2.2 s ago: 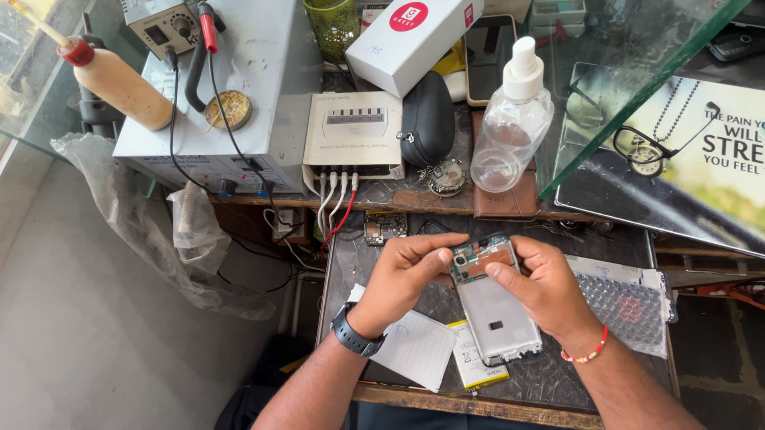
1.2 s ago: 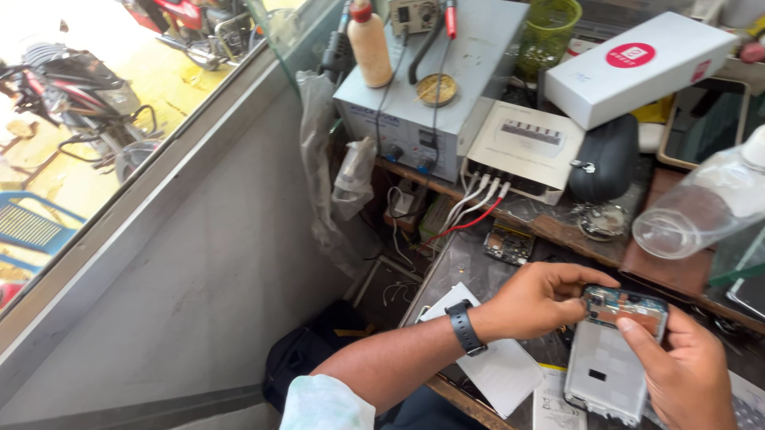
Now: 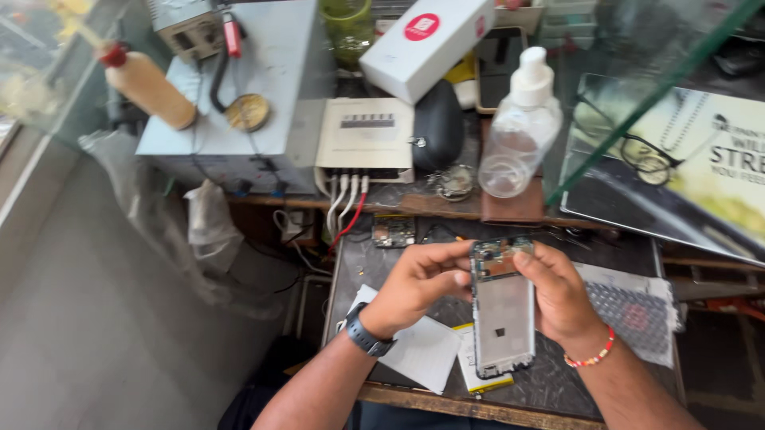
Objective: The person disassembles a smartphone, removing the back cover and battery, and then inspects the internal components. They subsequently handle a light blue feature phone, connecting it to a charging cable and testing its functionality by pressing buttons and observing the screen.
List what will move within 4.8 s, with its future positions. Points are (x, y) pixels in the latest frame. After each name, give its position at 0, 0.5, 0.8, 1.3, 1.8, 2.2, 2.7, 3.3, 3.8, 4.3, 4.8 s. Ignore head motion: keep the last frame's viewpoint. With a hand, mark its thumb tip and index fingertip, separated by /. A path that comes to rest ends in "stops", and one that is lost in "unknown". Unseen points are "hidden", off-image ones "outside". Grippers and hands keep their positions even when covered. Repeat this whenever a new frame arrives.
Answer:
opened smartphone frame with circuit board: (503, 307) (505, 310) (499, 308) (511, 304) (509, 297) (521, 302) (512, 299) (502, 297) (492, 294) (595, 252) (541, 271)
left hand: (465, 278)/(479, 244) (474, 284)/(489, 251) (467, 285)/(483, 257) (472, 279)/(484, 261) (473, 284)/(487, 256) (486, 291)/(498, 251) (480, 291)/(490, 250) (475, 275)/(481, 254) (470, 266)/(478, 248) (462, 283)/(468, 263) (509, 302)/(511, 262)
right hand: (521, 256)/(500, 259) (528, 262)/(507, 265) (521, 265)/(501, 269) (531, 259)/(508, 253) (533, 251)/(514, 246) (544, 258)/(525, 253) (516, 264)/(511, 253) (506, 269)/(502, 258) (506, 269)/(493, 262) (618, 230)/(609, 219) (561, 249)/(556, 227)

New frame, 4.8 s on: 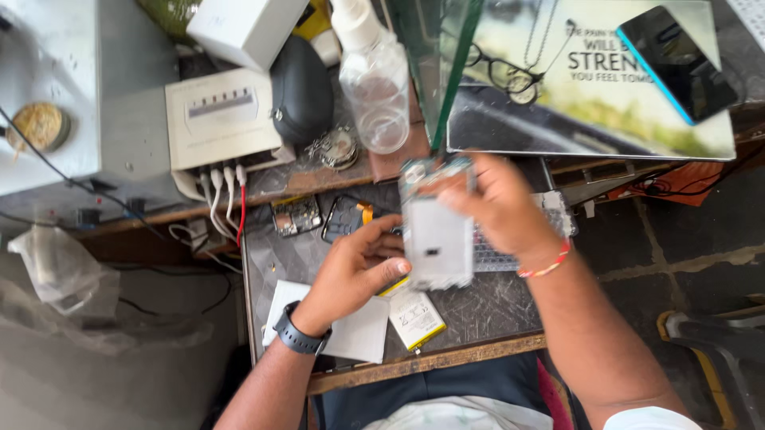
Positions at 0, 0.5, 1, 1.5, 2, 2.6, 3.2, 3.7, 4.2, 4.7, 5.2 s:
opened smartphone frame with circuit board: (438, 223) (410, 270) (405, 275) (410, 294) (410, 294) (410, 294) (410, 294) (410, 294) (413, 285) (420, 280) (426, 264)
black replacement screen with red logo: (493, 248) (493, 248) (493, 251) (470, 269) (433, 292) (404, 255) (430, 262) (382, 279) (282, 264) (291, 267) (298, 271)
bubble wrap sleeve: (502, 245) (500, 239) (501, 241) (479, 251) (452, 263) (486, 240) (541, 247) stops
white lined paper sheet: (341, 325) (341, 325) (341, 325) (341, 325) (341, 325) (341, 325) (341, 325) (341, 325) (341, 325) (371, 338) (381, 320)
left hand: (411, 267)/(406, 224) (398, 272)/(387, 229) (405, 272)/(384, 236) (404, 261)/(401, 253) (415, 259)/(409, 242) (363, 224)/(370, 224) (355, 224)/(370, 223) (389, 262)/(380, 200) (304, 253)/(306, 189) (326, 254)/(315, 189) (330, 259)/(321, 187)
right hand: (447, 197)/(438, 175) (495, 288)/(477, 214) (505, 275)/(483, 213) (479, 281)/(464, 220) (464, 283)/(452, 230) (487, 264)/(481, 206) (477, 280)/(466, 259) (448, 280)/(443, 261) (396, 305)/(429, 240) (401, 319)/(417, 241) (420, 296)/(420, 241)

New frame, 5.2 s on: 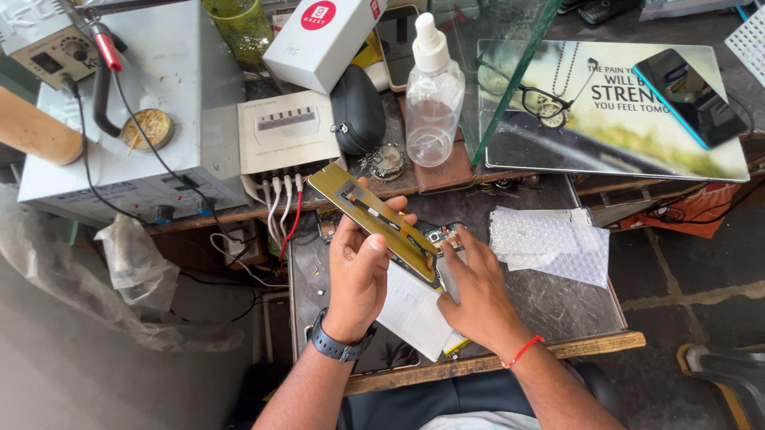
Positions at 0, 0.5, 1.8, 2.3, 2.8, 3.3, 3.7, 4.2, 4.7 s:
opened smartphone frame with circuit board: (449, 269) (510, 238) (510, 248) (484, 259) (479, 269) (483, 268) hidden hidden hidden
black replacement screen with red logo: (374, 225) (447, 243) (470, 260) (473, 256) (473, 263) (476, 262) (484, 259) (470, 261) (475, 256)
white lined paper sheet: (411, 311) (399, 290) stops
left hand: (381, 237)/(369, 182) (464, 276)/(435, 204) (485, 291)/(462, 229) (492, 291)/(461, 222) (488, 295)/(464, 230) (489, 297)/(462, 231) (486, 287)/(459, 231) (464, 267)/(454, 237) (461, 262)/(456, 241)
right hand: (446, 295)/(447, 243) (533, 250)/(513, 194) (531, 272)/(525, 199) (490, 296)/(501, 207) (485, 299)/(489, 215) (495, 290)/(473, 229) (511, 280)/(476, 236) (481, 268)/(468, 245) (491, 255)/(476, 243)

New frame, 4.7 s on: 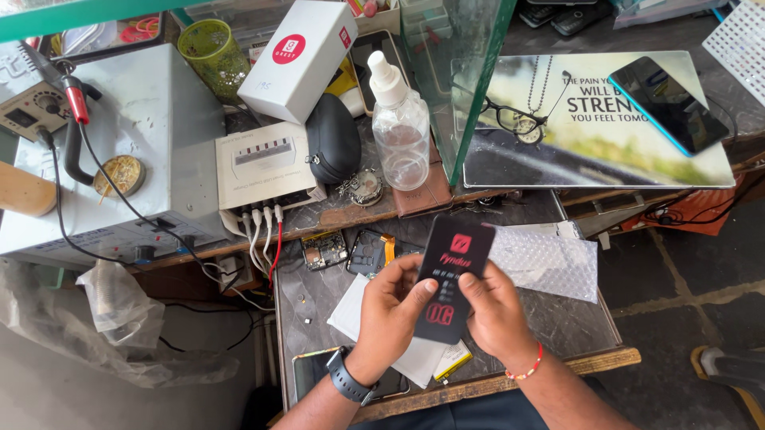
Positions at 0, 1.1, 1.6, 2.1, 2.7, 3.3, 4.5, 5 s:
opened smartphone frame with circuit board: hidden (500, 258) (488, 275) (470, 284) (454, 297) (458, 299) stops
left hand: (437, 286)/(432, 264) (455, 319)/(456, 298) (490, 354)/(483, 319) (452, 305)/(441, 283) (447, 298)/(430, 293) (448, 301)/(427, 301) (452, 308)/(432, 302) (452, 311)/(432, 307)
right hand: (468, 276)/(453, 263) (516, 251)/(497, 218) (503, 265)/(471, 234) (475, 281)/(467, 263) (462, 289)/(451, 276) (455, 293)/(450, 285) (463, 296)/(459, 287) (461, 298)/(457, 289)

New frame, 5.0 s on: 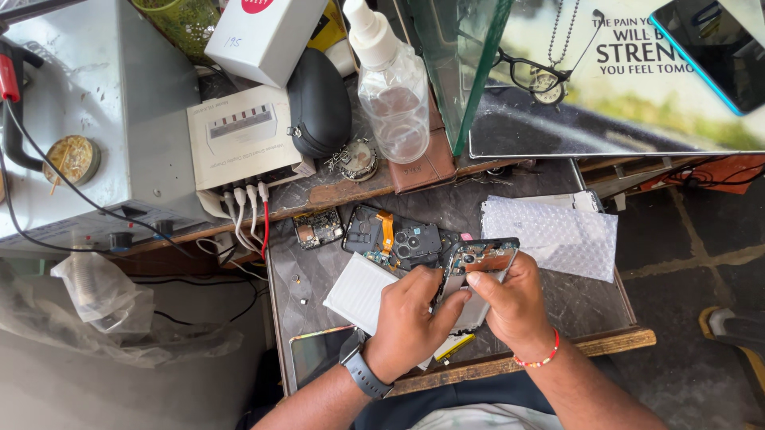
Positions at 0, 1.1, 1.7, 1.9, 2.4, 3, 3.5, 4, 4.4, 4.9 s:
opened smartphone frame with circuit board: (476, 284) (469, 260) (453, 273) (451, 276) (446, 278) (552, 190) (527, 207) (487, 222) (441, 246) (443, 250)
white and yellow phone battery: (453, 345) (453, 345) (453, 345) (453, 345) (453, 345) (450, 343) (454, 337) (451, 287) (435, 265) (440, 267)
white lined paper sheet: (365, 297) (365, 297) (365, 297) (365, 297) (365, 297) (363, 301) (360, 289) (339, 302) stops
left hand: (465, 297)/(442, 293) (456, 283)/(452, 261) (447, 269)/(433, 282) (443, 268)/(429, 285) (440, 271)/(441, 278) (445, 348)/(460, 310) (446, 324)/(462, 315) (438, 287)/(438, 268) (415, 261)/(412, 243) (420, 257)/(405, 240)
right hand: (474, 279)/(469, 268) (493, 246)/(478, 226) (464, 268)/(449, 245) (461, 271)/(447, 249) (457, 277)/(442, 258) (579, 173)/(571, 147) (550, 189)/(539, 164) (514, 198)/(500, 176) (466, 230)/(443, 214) (458, 243)/(441, 216)

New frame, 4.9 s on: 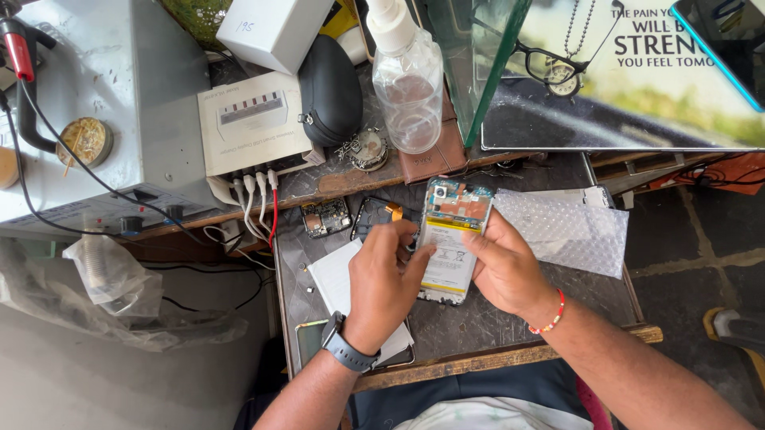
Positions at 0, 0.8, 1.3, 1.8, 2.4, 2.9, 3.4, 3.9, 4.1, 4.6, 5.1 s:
opened smartphone frame with circuit board: (452, 241) (463, 244) (465, 244) (465, 244) (467, 244) (472, 243) (474, 244) (469, 247) (473, 246) (480, 253) (474, 259)
white and yellow phone battery: (448, 258) (458, 260) (462, 262) (460, 261) (463, 261) (468, 260) (470, 260) (467, 263) (469, 261) (479, 269) (474, 277)
left hand: (429, 248)/(414, 230) (439, 257)/(431, 247) (442, 263)/(431, 252) (441, 259)/(431, 251) (440, 259)/(430, 254) (447, 263)/(436, 254) (450, 266)/(438, 256) (447, 264)/(437, 260) (449, 265)/(437, 259) (460, 275)/(448, 268) (442, 263)/(449, 262)
right hand: (467, 235)/(450, 208) (487, 228)/(465, 205) (492, 231)/(467, 206) (483, 243)/(464, 213) (495, 233)/(467, 214) (497, 236)/(474, 220) (498, 233)/(478, 218) (494, 238)/(473, 210) (495, 232)/(477, 212) (483, 232)/(481, 223) (473, 237)/(472, 227)

